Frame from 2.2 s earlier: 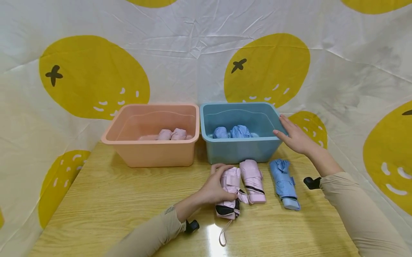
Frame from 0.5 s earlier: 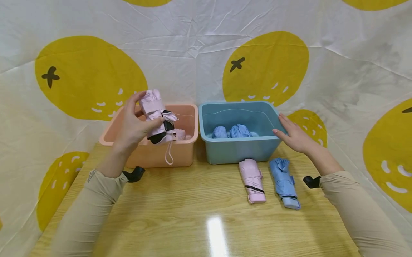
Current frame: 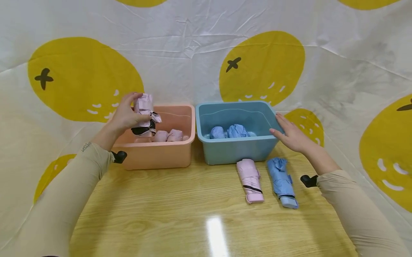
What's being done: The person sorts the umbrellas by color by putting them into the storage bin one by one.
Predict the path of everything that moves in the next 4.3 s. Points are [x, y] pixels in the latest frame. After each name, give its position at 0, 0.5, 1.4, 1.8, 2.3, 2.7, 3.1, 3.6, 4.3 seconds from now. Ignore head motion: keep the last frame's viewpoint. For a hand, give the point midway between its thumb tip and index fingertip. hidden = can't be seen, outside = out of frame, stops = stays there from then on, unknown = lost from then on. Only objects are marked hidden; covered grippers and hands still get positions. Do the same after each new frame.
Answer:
pink folded umbrella with black lining: [144, 116] [147, 130] [147, 135] [146, 138] stops
left hand: [144, 105] [149, 125] [148, 132] [144, 136] [150, 135] [157, 126] [165, 121] [191, 134] [240, 161]

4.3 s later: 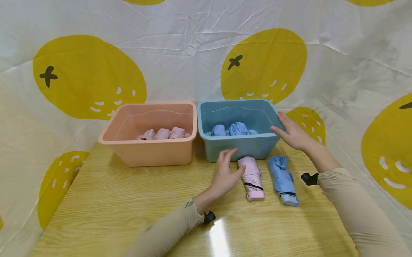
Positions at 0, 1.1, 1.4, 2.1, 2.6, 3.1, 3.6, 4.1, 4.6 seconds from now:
pink folded umbrella: [251, 178] [253, 178] [250, 179] [240, 183] [225, 178] [196, 161] [158, 135] [138, 121] [136, 125]
left hand: [241, 158] [257, 173] [256, 174] [246, 176] [229, 169] [197, 151] [156, 124] [140, 111] [137, 119]

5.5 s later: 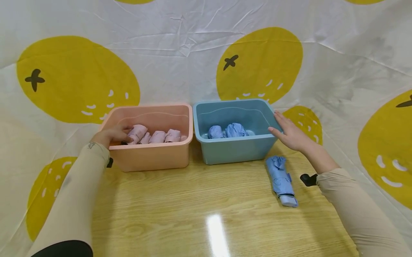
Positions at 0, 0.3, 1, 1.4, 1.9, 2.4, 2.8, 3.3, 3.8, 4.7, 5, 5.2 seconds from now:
blue folded umbrella: [281, 181] [281, 181] [281, 181] [281, 181] [281, 181] [282, 182] [281, 182] [282, 175] [290, 147] [265, 104] [257, 113] [251, 119]
left hand: [131, 134] [132, 133] [124, 120] [114, 130] [107, 134] unknown

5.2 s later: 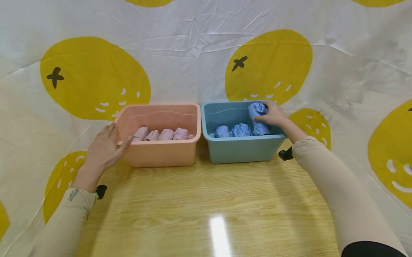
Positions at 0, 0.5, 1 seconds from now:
blue folded umbrella: [259, 119] [254, 125] [253, 130]
right hand: [259, 109] [254, 120] [250, 125]

